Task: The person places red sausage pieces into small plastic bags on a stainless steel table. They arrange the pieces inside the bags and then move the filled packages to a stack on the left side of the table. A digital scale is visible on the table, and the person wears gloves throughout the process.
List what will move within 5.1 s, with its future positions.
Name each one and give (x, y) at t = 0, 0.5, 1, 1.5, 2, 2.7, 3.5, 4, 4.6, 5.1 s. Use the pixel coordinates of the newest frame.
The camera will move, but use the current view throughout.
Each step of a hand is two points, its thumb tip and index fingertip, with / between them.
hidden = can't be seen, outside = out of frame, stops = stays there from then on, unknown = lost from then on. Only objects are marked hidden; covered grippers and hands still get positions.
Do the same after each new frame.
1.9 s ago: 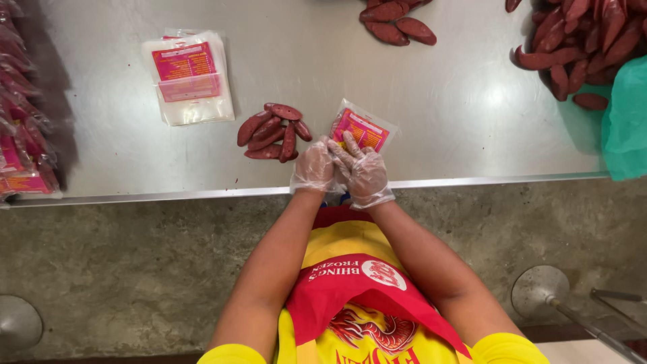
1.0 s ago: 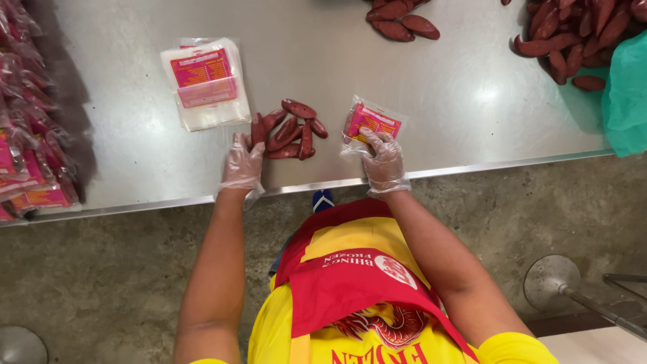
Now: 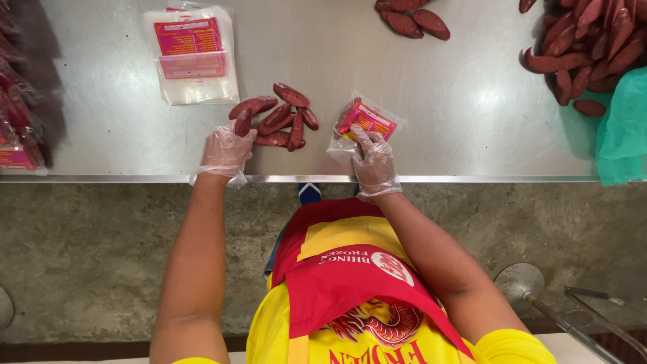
clear plastic bag with pink label: (365, 126) (365, 121) (358, 120) (363, 125) (367, 128) (361, 133) (373, 142) (368, 140) (376, 137) (380, 140)
red sausage slice: (243, 122) (332, 165) hidden hidden hidden hidden hidden hidden hidden hidden
red sausage slice: (254, 106) (254, 106) (254, 106) (256, 103) (287, 153) hidden hidden hidden hidden hidden
red sausage slice: (272, 140) (272, 140) (272, 140) (272, 140) (272, 140) (272, 140) (283, 152) (335, 176) hidden hidden
left hand: (256, 133)/(249, 131) (327, 173)/(331, 167) (335, 152)/(332, 149) (259, 116)/(259, 98) (284, 161)/(276, 166) (350, 173)/(347, 175) (271, 160)/(270, 139) (327, 178)/(326, 177) (356, 173)/(353, 170) (367, 161)/(366, 153)
right hand: (358, 146)/(353, 128) (356, 142)/(354, 117) (342, 152)/(339, 135) (348, 151)/(348, 132) (361, 152)/(362, 128) (356, 180)/(349, 154) (381, 165)/(374, 152) (380, 154)/(375, 142) (358, 156)/(342, 143) (357, 162)/(342, 148)

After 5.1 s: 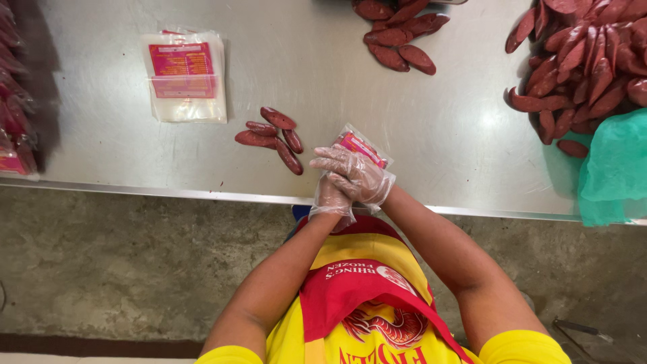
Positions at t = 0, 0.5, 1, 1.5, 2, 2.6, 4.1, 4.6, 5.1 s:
clear plastic bag with pink label: (360, 154) (352, 165) (349, 162) (352, 155) (351, 146) (352, 143) (350, 149) (351, 154) (354, 156)
red sausage slice: (262, 128) (262, 128) (267, 146) (271, 161) hidden hidden hidden hidden hidden
red sausage slice: (292, 140) (292, 140) (292, 140) (292, 140) (292, 140) (292, 140) (284, 124) (265, 164) (276, 169)
left hand: (351, 173)/(351, 164) (312, 190)/(315, 186) (278, 120)/(291, 128) (264, 161)/(263, 159) (336, 171)/(334, 165) (301, 156)/(287, 137) (290, 156)/(305, 137) (263, 159)/(259, 147) (276, 165)/(270, 161)
right hand: (332, 175)/(317, 162) (347, 148)/(333, 149) (326, 184)/(333, 163) (346, 180)/(345, 167) (342, 179)/(340, 170) (331, 175)/(342, 150) (332, 176)/(326, 160) (351, 183)/(362, 155) (350, 185)/(359, 164)

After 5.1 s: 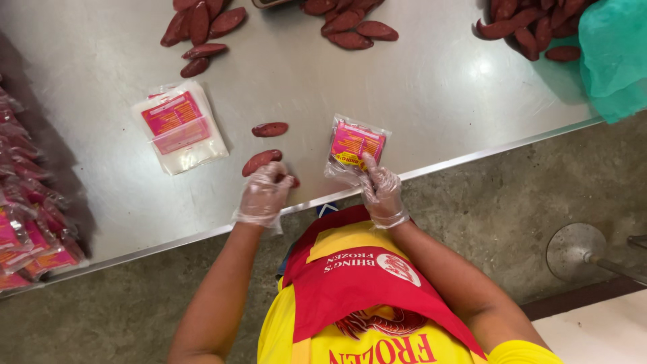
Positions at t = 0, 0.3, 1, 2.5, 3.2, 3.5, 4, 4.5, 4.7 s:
red sausage slice: (290, 181) (338, 193) hidden hidden hidden hidden hidden hidden hidden
red sausage slice: (262, 162) (262, 162) (262, 162) (262, 162) (285, 175) (305, 198) hidden hidden hidden
left hand: (289, 180)/(283, 178) (332, 196)/(325, 195) (307, 173)/(305, 164) (350, 188)/(356, 179) (294, 188)/(292, 173) (300, 194)/(291, 192) (336, 187)/(338, 173) (331, 171)/(326, 167) (336, 175)/(330, 160)
right hand: (362, 174)/(363, 152) (365, 183)/(362, 168) (373, 185)/(368, 170) (357, 190)/(349, 173) (349, 183)/(350, 161) (349, 183)/(350, 161) (345, 185)/(336, 169) (347, 184)/(338, 170) (360, 177)/(358, 160)

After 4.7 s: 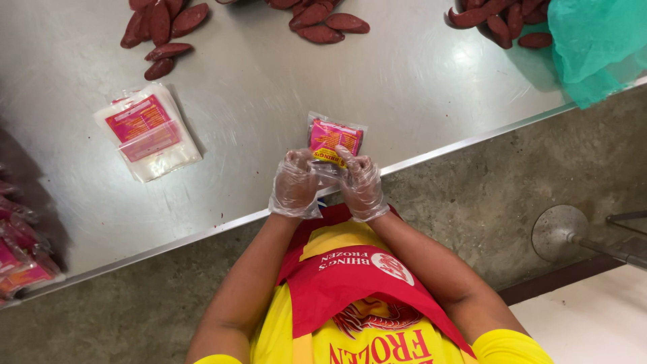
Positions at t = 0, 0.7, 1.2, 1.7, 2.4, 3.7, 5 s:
clear plastic bag with pink label: (335, 143) (337, 141) (351, 149) (363, 135) (417, 154) (399, 137) (400, 130)
left hand: (319, 169)/(312, 154) (319, 156)/(318, 132) (332, 142)/(340, 141) (367, 118)/(366, 127) (446, 132)/(448, 129) (380, 149)/(384, 145) (377, 132)/(378, 124)
right hand: (343, 170)/(340, 152) (354, 166)/(355, 166) (372, 140)/(366, 135) (399, 118)/(369, 114) (420, 131)/(395, 140) (422, 146)/(407, 136) (397, 139)/(396, 108)

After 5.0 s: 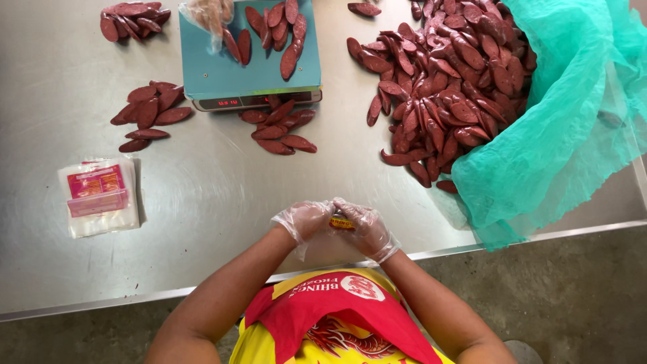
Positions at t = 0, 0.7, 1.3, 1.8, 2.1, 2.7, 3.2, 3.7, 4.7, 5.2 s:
clear plastic bag with pink label: (342, 219) (304, 225) (185, 241) outside hidden hidden hidden hidden hidden hidden
clear plastic bag with pink label: (99, 196) (99, 196) (99, 196) (99, 196) (99, 196) (99, 196) (99, 196) (99, 196) (138, 175) (118, 173)
bunch of red sausage slices: (151, 111) (151, 111) (151, 111) (151, 111) (151, 111) (145, 70) (163, 100) (188, 106) (104, 207) (104, 207)
left hand: (325, 218)/(329, 210) (297, 236)/(302, 218) (175, 240)/(184, 237) outside unknown
right hand: (335, 227)/(334, 201) (311, 230)/(313, 216) (199, 239)/(209, 228) (180, 237)/(186, 229) (187, 233)/(190, 228) (194, 231)/(196, 226) (203, 223)/(201, 221) (247, 141)/(254, 123) (193, 205)/(193, 187) (177, 220)/(183, 195)

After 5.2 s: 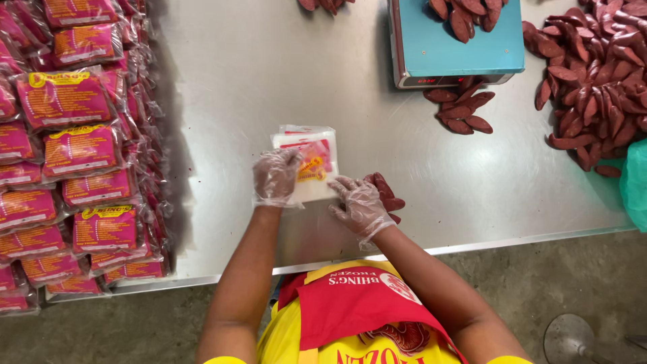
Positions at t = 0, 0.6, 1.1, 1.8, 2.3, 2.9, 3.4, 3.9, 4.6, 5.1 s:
clear plastic bag with pink label: (308, 166) (311, 182) (327, 166) (354, 150) (439, 185) (418, 202) (425, 197) (422, 192) (424, 197) (423, 200)
bunch of red sausage slices: (382, 198) (382, 198) (382, 198) (382, 198) (371, 206) (347, 192) stops
red sausage slice: hidden hidden hidden hidden hidden (326, 216) (393, 219) hidden hidden hidden
red sausage slice: hidden hidden hidden hidden hidden hidden (355, 215) (355, 215) (355, 215) (369, 236)
left hand: (301, 155)/(296, 151) (306, 170)/(309, 168) (311, 187)/(310, 165) (332, 169)/(343, 159) (349, 214)/(350, 206) (332, 210)/(319, 213) (395, 229)/(392, 220) (397, 204)/(395, 203) (396, 222)/(380, 210) (366, 241)/(357, 226)
right hand: (331, 208)/(332, 184) (323, 200)/(321, 172) (329, 181)/(325, 184) (379, 167)/(384, 166) (460, 191)/(454, 186) (405, 211)/(414, 205) (418, 206)/(416, 198) (412, 212)/(413, 199) (419, 214)/(414, 196) (418, 213)/(425, 197)

